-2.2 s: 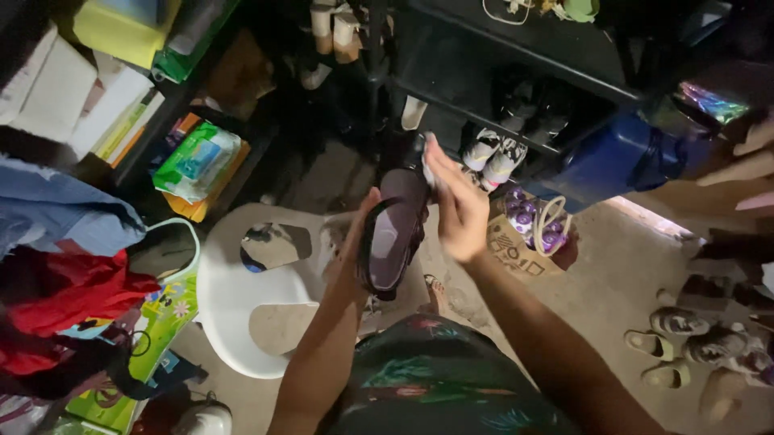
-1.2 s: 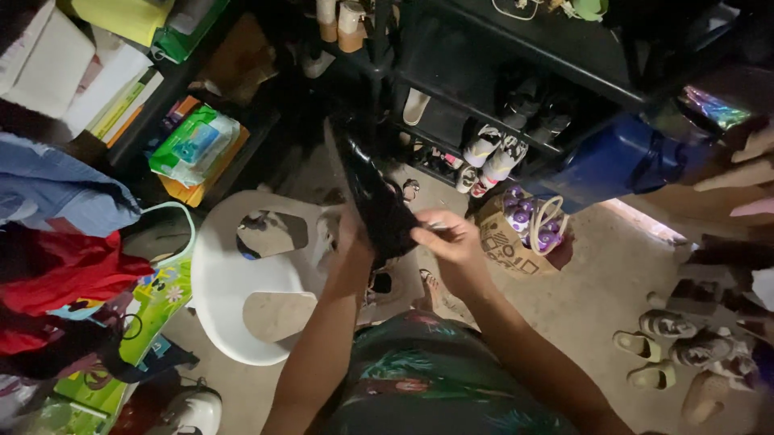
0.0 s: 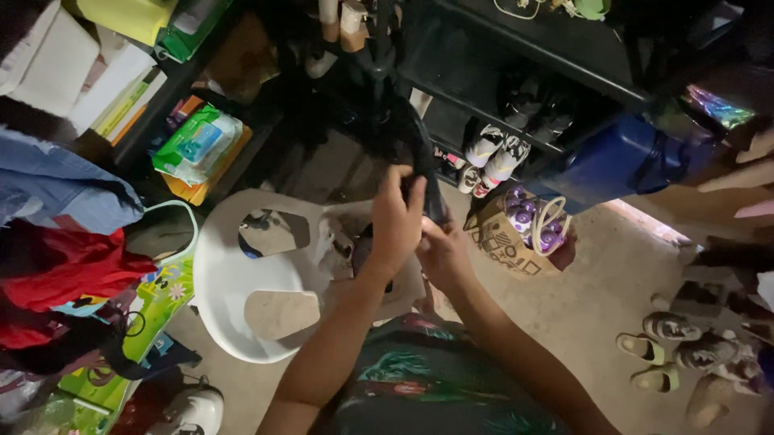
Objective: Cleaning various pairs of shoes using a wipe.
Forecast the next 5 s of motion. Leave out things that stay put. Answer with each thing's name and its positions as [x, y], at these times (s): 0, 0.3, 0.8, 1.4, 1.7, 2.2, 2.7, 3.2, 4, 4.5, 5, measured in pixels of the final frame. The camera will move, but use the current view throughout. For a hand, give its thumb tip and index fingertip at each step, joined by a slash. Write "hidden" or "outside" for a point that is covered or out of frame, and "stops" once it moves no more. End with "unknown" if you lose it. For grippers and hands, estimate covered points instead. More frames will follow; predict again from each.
black strap shoe: [418, 163] [428, 171] [404, 192] [411, 194] [410, 232] [391, 244] [371, 211] [375, 207] [442, 256] [445, 259] [428, 207]
black strap shoe: [363, 248] [363, 248] [363, 248] [363, 248] [363, 248] [363, 248] hidden hidden [376, 236] [385, 219] [408, 179]
white wipe: hidden hidden [412, 256] [430, 209] [415, 169] [401, 168] [387, 166] [402, 234] hidden hidden hidden
left hand: [418, 175]/[410, 170] [401, 205]/[388, 192] [388, 209]/[375, 199] [388, 219]/[383, 213] [387, 242]/[388, 230] [369, 253]/[366, 248] [354, 234]/[347, 225] [366, 226]/[355, 220] [393, 253]/[385, 256] [391, 256]/[384, 244] [405, 209]/[400, 199]
right hand: [425, 221]/[429, 194] [453, 216]/[428, 199] [433, 243]/[420, 241] [440, 216]/[439, 187] [428, 192]/[413, 175] [392, 230]/[375, 223] [403, 185]/[389, 172] [406, 244]/[407, 220] [426, 285]/[437, 264] [440, 278]/[446, 271] [424, 222]/[428, 219]

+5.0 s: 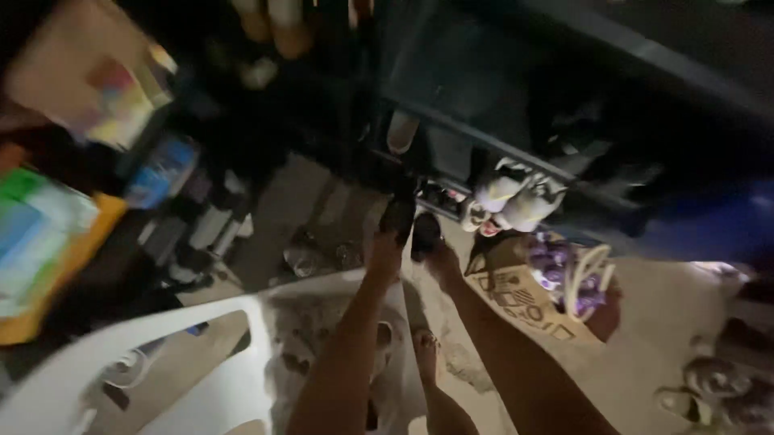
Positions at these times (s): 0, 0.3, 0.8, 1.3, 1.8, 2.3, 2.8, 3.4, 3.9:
black strap shoe: [424, 236] [423, 193] [403, 155] hidden hidden hidden hidden hidden hidden
black strap shoe: [397, 217] [382, 183] [368, 134] hidden hidden hidden hidden hidden hidden
white sneaker with blue swoosh: [294, 350] [294, 350] [294, 350] [294, 350] [294, 350] [287, 327] [287, 395] [419, 419] [396, 400]
left hand: [394, 245]/[386, 229] [391, 213]/[386, 203] [346, 222]/[345, 214] [327, 188]/[327, 182] [308, 320]/[310, 320] [334, 372]/[334, 366] [346, 335]/[355, 339] [378, 320]/[389, 317] [363, 320]/[370, 319]
right hand: [421, 258]/[425, 251] [422, 205]/[421, 204] [411, 172]/[412, 166] [409, 198]/[412, 195] [361, 298]/[354, 286] [350, 313]/[348, 309] [354, 353]/[354, 335] [412, 357]/[414, 336] [408, 386]/[400, 353]

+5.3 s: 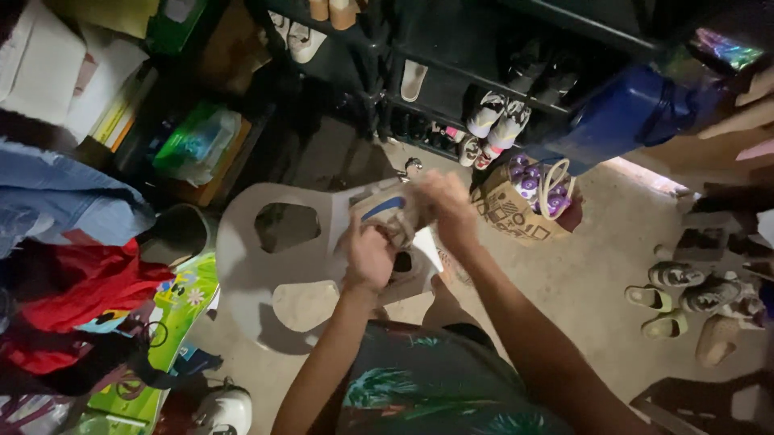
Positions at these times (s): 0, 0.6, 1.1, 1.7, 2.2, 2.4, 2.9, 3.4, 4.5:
white sneaker with blue swoosh: [393, 210] [469, 188] [380, 213] [388, 210] [390, 214] [392, 215] [369, 210] [383, 213] [390, 203]
white wipe: [420, 184] [483, 187] [448, 156] [358, 211] [369, 209] [352, 224] [454, 223] [409, 171] [374, 208]
left hand: [353, 212]/[390, 202] [393, 199]/[435, 199] [330, 224]/[362, 208] [361, 238]/[360, 220] [342, 235]/[368, 221] [337, 235]/[371, 219] [300, 232]/[350, 216] [325, 223]/[375, 210] [333, 225]/[375, 208]
right hand: [434, 196]/[423, 187] [497, 206]/[491, 181] [449, 171]/[441, 157] [379, 219]/[367, 207] [376, 233]/[367, 218] [371, 236]/[360, 225] [460, 227]/[452, 219] [421, 194]/[418, 178] [381, 238]/[369, 224]

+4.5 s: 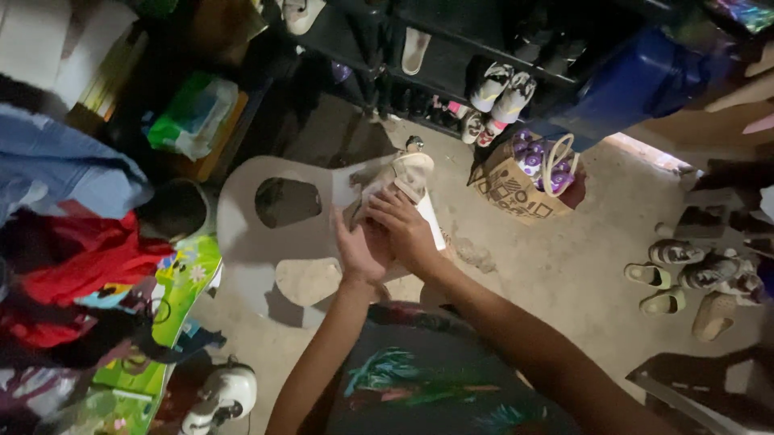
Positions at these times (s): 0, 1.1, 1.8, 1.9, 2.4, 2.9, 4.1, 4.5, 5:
white sneaker with blue swoosh: [394, 188] [373, 189] [376, 197] [379, 201] [371, 202] [359, 171] [337, 136] [365, 140] [356, 145]
white wipe: [377, 193] [408, 154] [358, 185] [367, 182] [413, 161] [379, 193] [457, 185] [399, 130] [454, 197]
left hand: [335, 210]/[378, 193] [323, 203]/[362, 186] [326, 216]/[364, 199] [319, 216]/[367, 201] [317, 220]/[346, 209] [307, 206]/[357, 188] [283, 180]/[328, 147] [313, 183]/[362, 153] [289, 183]/[321, 150]
right hand: [383, 224]/[372, 210] [408, 188]/[408, 169] [369, 208]/[358, 193] [363, 217]/[353, 204] [420, 175]/[417, 163] [384, 220]/[380, 199] [449, 192]/[455, 170] [407, 164]/[397, 135] [441, 199]/[437, 192]

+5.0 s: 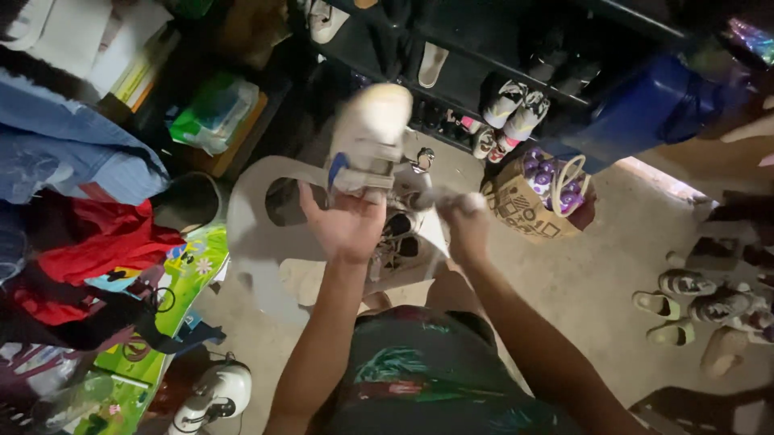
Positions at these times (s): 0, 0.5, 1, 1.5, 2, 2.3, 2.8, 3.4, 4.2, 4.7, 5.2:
white sneaker with blue swoosh: [366, 145] [400, 166] [453, 153] [430, 162] [395, 164] [381, 166] [376, 173] [370, 161] [380, 167] [378, 163] [386, 175]
white wipe: [460, 203] [458, 144] [469, 127] [479, 111] [489, 96] [429, 123] [399, 133] [447, 119] [424, 112] [392, 145] [392, 124]
left hand: [299, 178]/[332, 149] [361, 193]/[400, 194] [388, 163]/[412, 162] [367, 147]/[405, 131] [388, 195]/[383, 184] [415, 201]/[403, 183] [400, 196]/[394, 182] [382, 170]/[369, 182] [362, 142]/[361, 173] [359, 147]/[375, 136] [381, 181]/[371, 156]
right hand: [446, 204]/[442, 197] [460, 146]/[456, 120] [511, 143]/[492, 136] [477, 148]/[430, 155] [490, 107]/[490, 102] [428, 153]/[421, 141] [407, 164]/[398, 145] [477, 107]/[456, 106] [421, 139]/[421, 120] [403, 172]/[393, 145] [397, 154]/[388, 133]

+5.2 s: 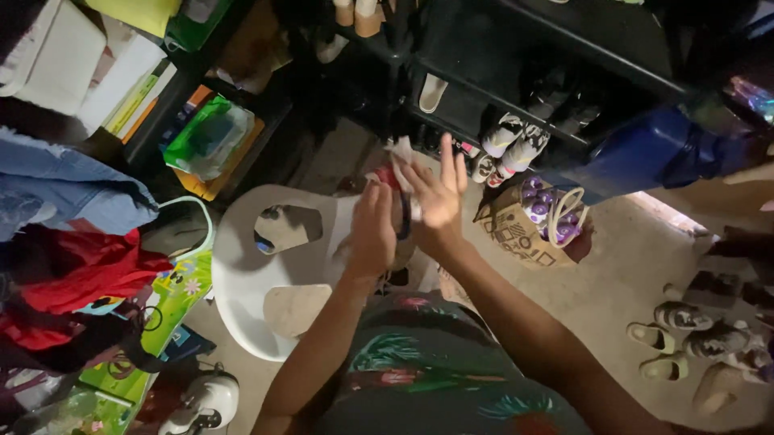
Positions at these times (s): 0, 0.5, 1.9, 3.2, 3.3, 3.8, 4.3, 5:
white sneaker with blue swoosh: [393, 203] [396, 202] [401, 194] [400, 187] [404, 187] [403, 201] [426, 179] [418, 194]
white wipe: [402, 157] [411, 177] [416, 188] [480, 136] [438, 139] [438, 172] [383, 228] [441, 142]
left hand: [388, 209]/[379, 184] [387, 195]/[390, 173] [384, 174]/[392, 191] [361, 183]/[358, 198] [372, 187]/[363, 205] [380, 199]/[361, 214] [386, 195]/[367, 204] [397, 230]/[370, 238]
right hand: [406, 186]/[397, 166] [418, 201]/[407, 181] [424, 195]/[416, 184] [493, 147]/[485, 134] [466, 167]/[458, 150] [436, 194]/[431, 190] [434, 209]/[417, 207] [462, 168]/[452, 163]

